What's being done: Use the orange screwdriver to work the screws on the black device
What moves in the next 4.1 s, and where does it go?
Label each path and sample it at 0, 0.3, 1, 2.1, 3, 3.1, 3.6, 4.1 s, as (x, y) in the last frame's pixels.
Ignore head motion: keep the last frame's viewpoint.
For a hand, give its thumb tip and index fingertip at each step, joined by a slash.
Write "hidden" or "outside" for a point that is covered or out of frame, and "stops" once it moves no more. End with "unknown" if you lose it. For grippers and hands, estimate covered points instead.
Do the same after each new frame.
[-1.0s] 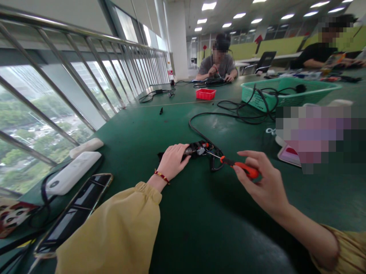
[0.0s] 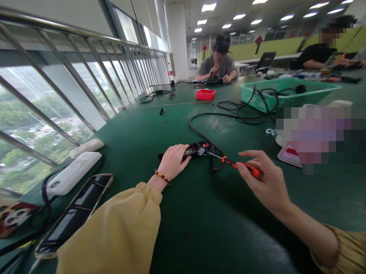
right hand: (239, 165)/(242, 155) (240, 166)/(244, 152) (239, 165)/(246, 161) unknown

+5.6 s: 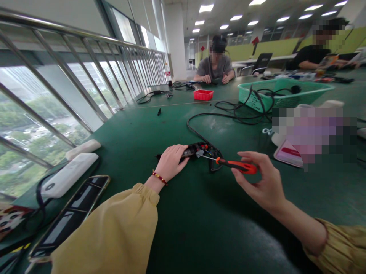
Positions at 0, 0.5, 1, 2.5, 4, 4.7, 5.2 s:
orange and black screwdriver: (230, 164) (230, 165) (230, 163) (212, 191) (220, 167) (224, 166) (231, 168)
black corded device: (189, 151) (189, 152) (189, 152) (99, 157) (186, 149) stops
left hand: (187, 158)/(188, 149) (187, 158)/(189, 149) (187, 158)/(189, 149) (101, 158)/(96, 155) (134, 154)/(140, 149) (180, 170)/(188, 168) (182, 165)/(185, 165)
right hand: (235, 169)/(238, 158) (235, 169)/(238, 154) (235, 170)/(236, 158) (218, 209)/(206, 200) (222, 177)/(215, 166) (223, 173)/(218, 167) (231, 172)/(224, 173)

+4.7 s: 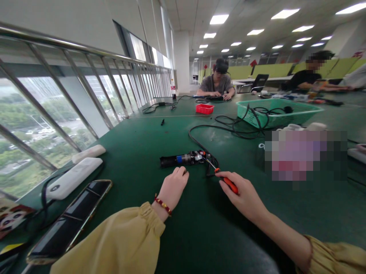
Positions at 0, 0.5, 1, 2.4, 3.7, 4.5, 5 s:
orange and black screwdriver: (222, 177) (228, 179) (225, 189) (219, 190) (218, 190) (228, 163) (220, 155)
left hand: (180, 179)/(188, 178) (182, 174)/(185, 175) (178, 171)/(180, 172) (171, 166)/(177, 160) (194, 163)/(196, 163) (185, 167)/(182, 154) (189, 169)/(186, 158)
right hand: (221, 183)/(216, 178) (227, 183)/(221, 184) (225, 195)/(220, 197) (220, 200)/(214, 198) (220, 201)/(213, 198) (228, 163)/(231, 162) (221, 151)/(223, 153)

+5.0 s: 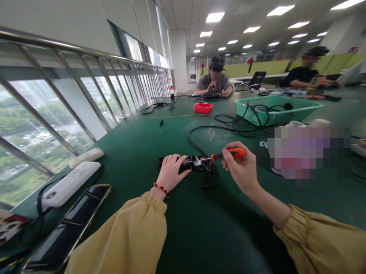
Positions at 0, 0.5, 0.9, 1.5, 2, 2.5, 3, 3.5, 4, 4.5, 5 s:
orange and black screwdriver: (222, 155) (218, 150) (211, 145) (217, 146) (215, 147) (215, 146) (215, 147) (214, 148) (213, 146) (214, 151) (214, 148)
right hand: (223, 152)/(225, 153) (214, 144)/(223, 152) (212, 138)/(215, 141) (218, 145)/(227, 147) (218, 146)/(221, 147) (215, 144)/(224, 146) (218, 143)/(219, 144) (216, 143)/(223, 144) (217, 146)/(216, 142) (214, 145)/(221, 145) (218, 146)/(216, 137)

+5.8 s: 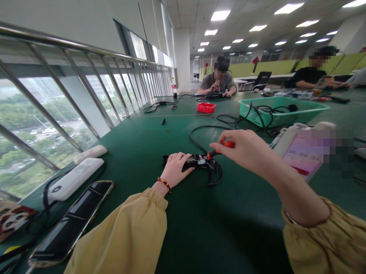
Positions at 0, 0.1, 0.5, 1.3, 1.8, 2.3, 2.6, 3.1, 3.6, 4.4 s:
orange and black screwdriver: (215, 152) (215, 149) (210, 147) (227, 174) (228, 175) (238, 174) (237, 174) (237, 171) (237, 173) (235, 167)
right hand: (215, 146)/(220, 143) (216, 147)/(217, 140) (214, 147)/(214, 140) (227, 178)/(232, 169) (228, 177)/(232, 169) (238, 172)/(233, 177) (237, 172)/(233, 175) (237, 170)/(242, 162) (242, 172)/(243, 165) (239, 172)/(247, 161)

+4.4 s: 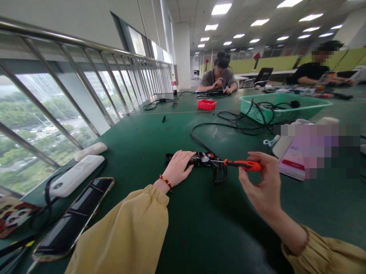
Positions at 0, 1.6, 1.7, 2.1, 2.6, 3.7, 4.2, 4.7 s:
orange and black screwdriver: (236, 164) (235, 165) (236, 165) (236, 164) (235, 171) (234, 171) (234, 167) (234, 164)
right hand: (240, 168)/(248, 157) (240, 169)/(246, 158) (239, 169)/(245, 159) (238, 168)/(247, 157) (237, 170)/(240, 163) (236, 171)/(240, 164) (237, 171)/(242, 159) (239, 170)/(246, 157)

